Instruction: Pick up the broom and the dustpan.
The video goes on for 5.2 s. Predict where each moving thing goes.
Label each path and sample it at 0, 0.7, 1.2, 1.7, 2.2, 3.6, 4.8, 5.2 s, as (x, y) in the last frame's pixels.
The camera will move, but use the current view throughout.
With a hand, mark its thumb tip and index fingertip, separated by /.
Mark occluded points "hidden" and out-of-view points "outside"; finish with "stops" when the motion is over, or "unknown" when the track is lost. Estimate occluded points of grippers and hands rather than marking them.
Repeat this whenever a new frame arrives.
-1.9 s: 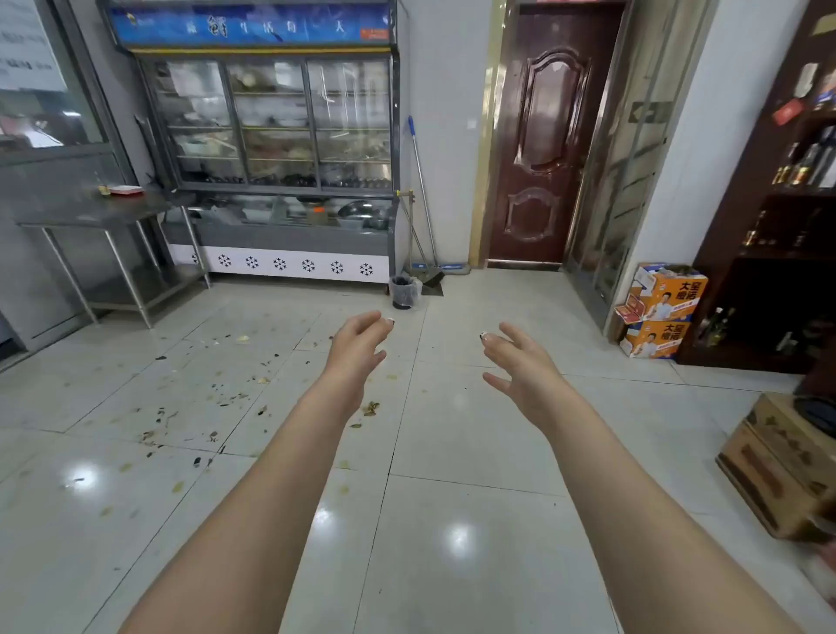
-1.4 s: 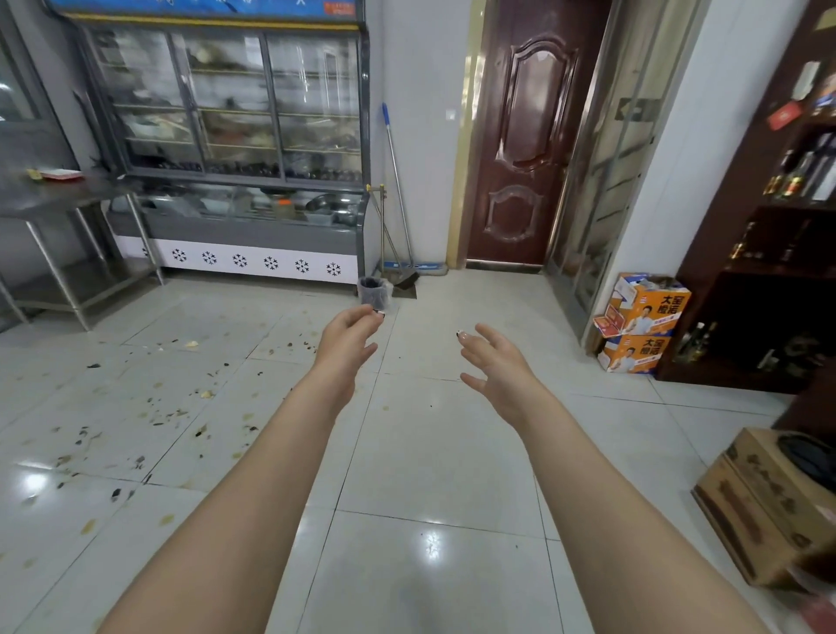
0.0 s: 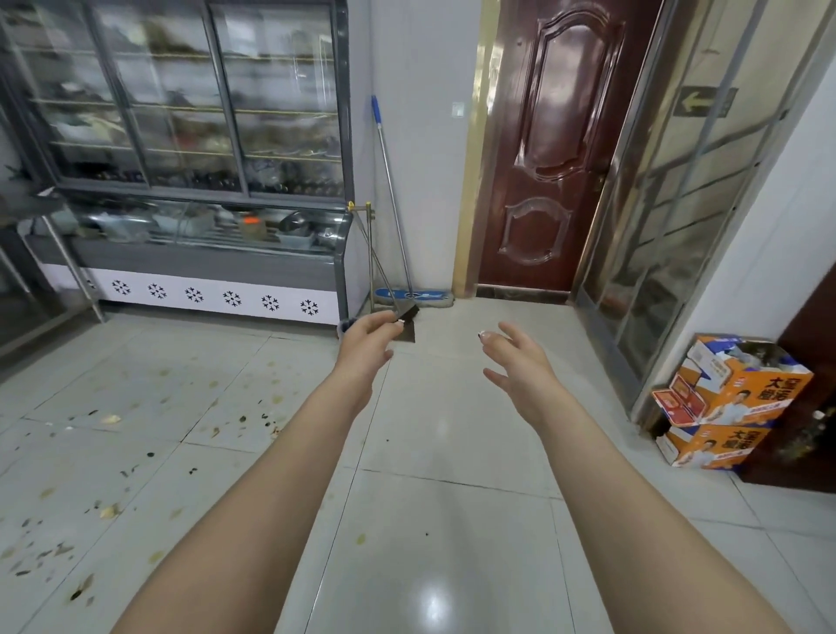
translucent long-handled dustpan: (404, 329) (404, 329) (404, 329) (404, 329) (404, 329) (404, 329) (385, 211) (389, 212)
left hand: (399, 325)/(397, 315) (440, 235)/(434, 232) (420, 209)/(416, 206) (425, 191)/(420, 190) (420, 183)/(416, 182) (369, 186)/(365, 187) (366, 203)/(361, 203) (368, 203)/(364, 203)
right hand: (481, 332)/(497, 322) (476, 241)/(483, 239) (450, 208)/(458, 209) (451, 190)/(456, 192) (441, 183)/(444, 186) (374, 184)/(372, 186) (355, 204)/(349, 205) (364, 205)/(362, 205)

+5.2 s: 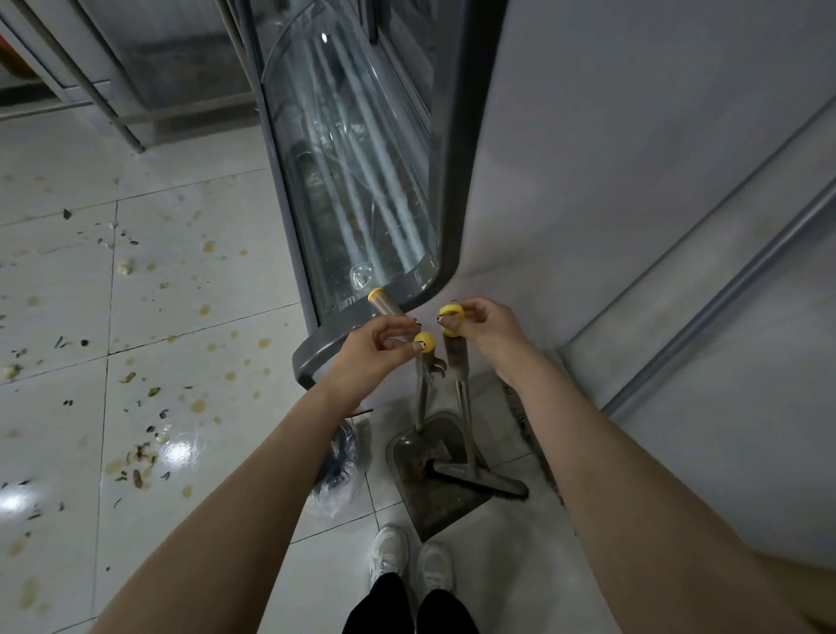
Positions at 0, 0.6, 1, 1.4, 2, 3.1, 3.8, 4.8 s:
grey broom with yellow-tipped handle: (465, 418) (479, 440) (482, 461) (463, 476) (489, 502) (495, 510) (521, 525) (545, 546)
translucent long-handled dustpan: (430, 461) (436, 507) (416, 495) (379, 482) (379, 469) (372, 498) (369, 537) outside
left hand: (417, 347)/(415, 328) (422, 364)/(423, 341) (417, 338)/(414, 315) (413, 339)/(423, 318) (426, 327)/(441, 301) (437, 396)/(411, 398) (456, 467)/(432, 478) outside
right hand: (437, 320)/(445, 310) (474, 392)/(476, 385) (465, 420)/(480, 426) (450, 472)/(447, 483) (465, 523)/(459, 543) (470, 553)/(468, 579) (487, 592)/(490, 621) outside

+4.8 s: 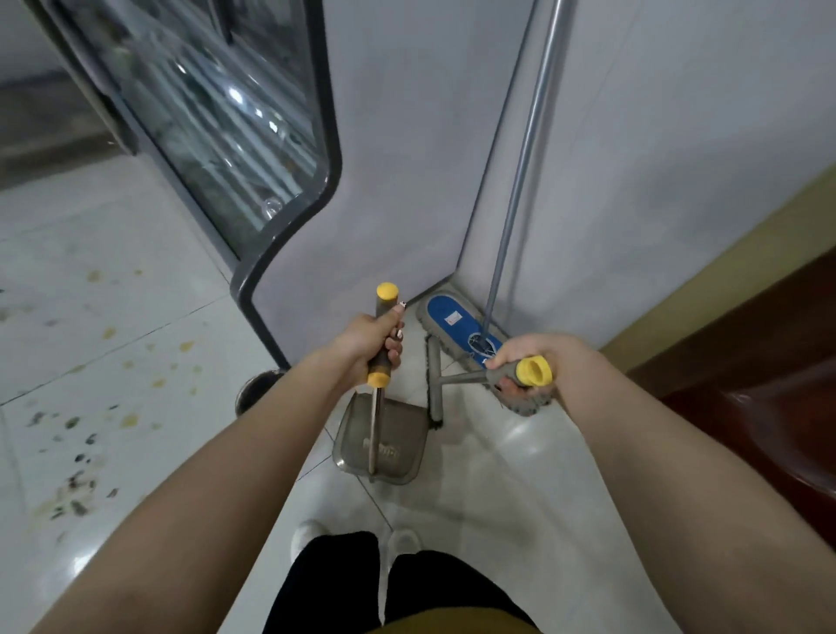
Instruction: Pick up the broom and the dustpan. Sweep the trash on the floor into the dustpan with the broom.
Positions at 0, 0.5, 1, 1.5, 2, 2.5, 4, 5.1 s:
grey broom with yellow-tipped handle: (468, 378) (458, 469) (440, 594) outside outside outside hidden outside
translucent long-handled dustpan: (379, 434) (355, 605) outside outside outside hidden hidden hidden
left hand: (403, 307)/(399, 326) (368, 423)/(367, 452) (280, 614)/outside outside unknown
right hand: (487, 372)/(494, 377) (477, 460)/(483, 464) (448, 557)/(464, 572) outside outside outside unknown

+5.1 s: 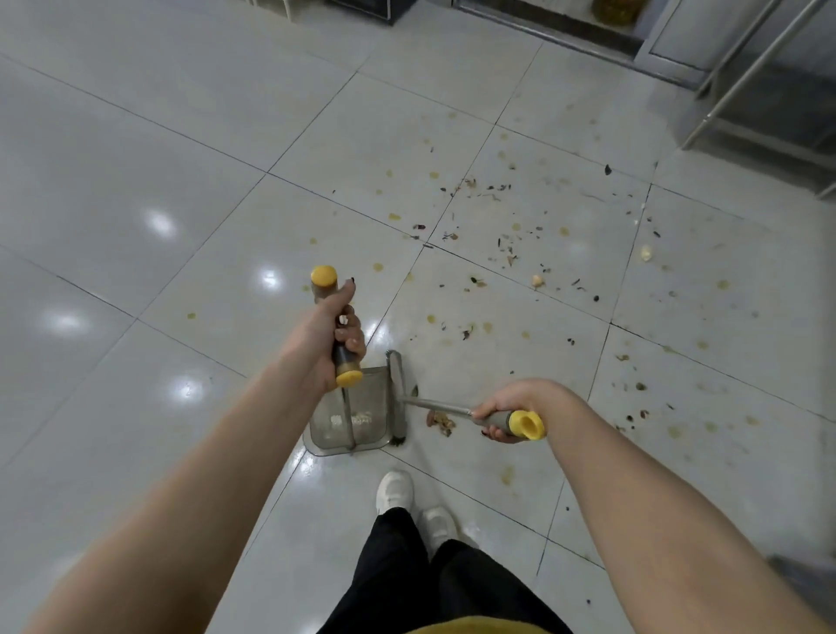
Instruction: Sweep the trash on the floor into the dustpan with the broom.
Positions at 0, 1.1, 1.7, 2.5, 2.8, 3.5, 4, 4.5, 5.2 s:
grey broom with yellow-tipped handle: (444, 408) (540, 413) (536, 413) (526, 299) (486, 222) (457, 112) (449, 107) (484, 104) (521, 156)
translucent long-handled dustpan: (349, 408) (394, 399) (432, 382) (402, 267) (371, 207) (386, 83) (364, 35) (374, 32) (424, 52)
left hand: (357, 282)/(343, 311) (422, 274)/(408, 295) (447, 253)/(436, 271) (406, 147)/(394, 165) (375, 91)/(363, 102) (386, 1)/(377, 7) outside outside outside
right hand: (473, 420)/(484, 430) (573, 439)/(589, 454) (571, 432)/(586, 447) (552, 311)/(565, 317) (511, 233)/(524, 241) (475, 117)/(480, 121) (469, 112)/(473, 119) (503, 111)/(505, 110) (544, 166)/(546, 177)

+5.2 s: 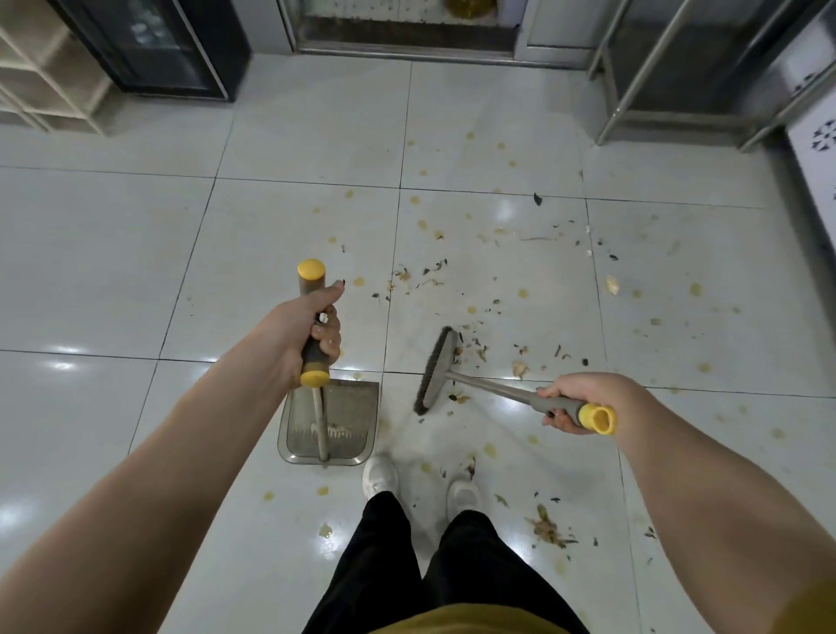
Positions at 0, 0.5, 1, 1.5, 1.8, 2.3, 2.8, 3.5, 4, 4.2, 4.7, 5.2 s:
grey broom with yellow-tipped handle: (496, 388) (581, 403) (503, 463) (538, 538) (593, 553) (512, 618) (605, 592) (644, 598) (728, 575) (690, 544) (488, 463) (540, 424)
translucent long-handled dustpan: (327, 418) (432, 470) (397, 624) outside outside outside outside outside outside outside (387, 616) (339, 523)
left hand: (346, 284)/(328, 306) (424, 327)/(409, 355) (386, 446)/(366, 488) (379, 546)/(357, 594) (387, 574)/(365, 627) (369, 628)/outside (443, 617)/outside (551, 605)/outside (554, 575)/(544, 625) (522, 546)/(512, 595) (384, 441)/(359, 476) (352, 373)/(330, 400)
right hand: (535, 399)/(545, 423) (610, 407)/(622, 425) (536, 469)/(552, 492) (577, 542)/(592, 569) (630, 561)/(643, 583) (558, 625)/outside (660, 607)/(672, 621) (696, 603)/(717, 627) (766, 581)/(794, 604) (721, 549)/(748, 566) (517, 464)/(529, 475) (571, 429)/(583, 443)

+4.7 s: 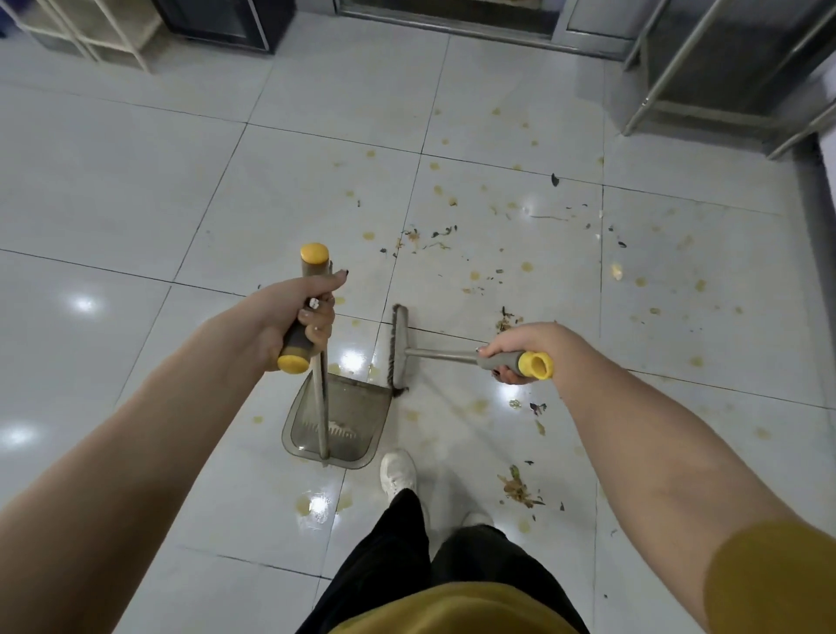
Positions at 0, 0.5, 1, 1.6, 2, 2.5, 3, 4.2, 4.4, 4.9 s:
grey broom with yellow-tipped handle: (452, 356) (506, 333) (493, 232) (404, 138) (409, 138) (486, 135) (431, 120) (506, 170) (511, 163) (476, 155)
translucent long-handled dustpan: (333, 416) (304, 345) (323, 243) (334, 120) (328, 82) (350, 65) (365, 68) (400, 62) (411, 58) (425, 65)
left hand: (351, 275)/(325, 296) (334, 224)/(311, 240) (338, 133)/(320, 146) (335, 41)/(319, 50) (339, 15)/(323, 21) (378, 0)/(359, 3) (380, 4)/(364, 8) (431, 8)/(411, 9) (443, 5)/(422, 4) (451, 14)/(431, 13)
right hand: (478, 360)/(487, 369) (534, 338)/(542, 349) (520, 226)/(526, 240) (421, 145)/(431, 152) (428, 151)/(434, 153) (502, 139)/(511, 147) (449, 133)/(452, 144) (518, 196)/(529, 204) (520, 186)/(531, 195) (491, 172)/(485, 171)

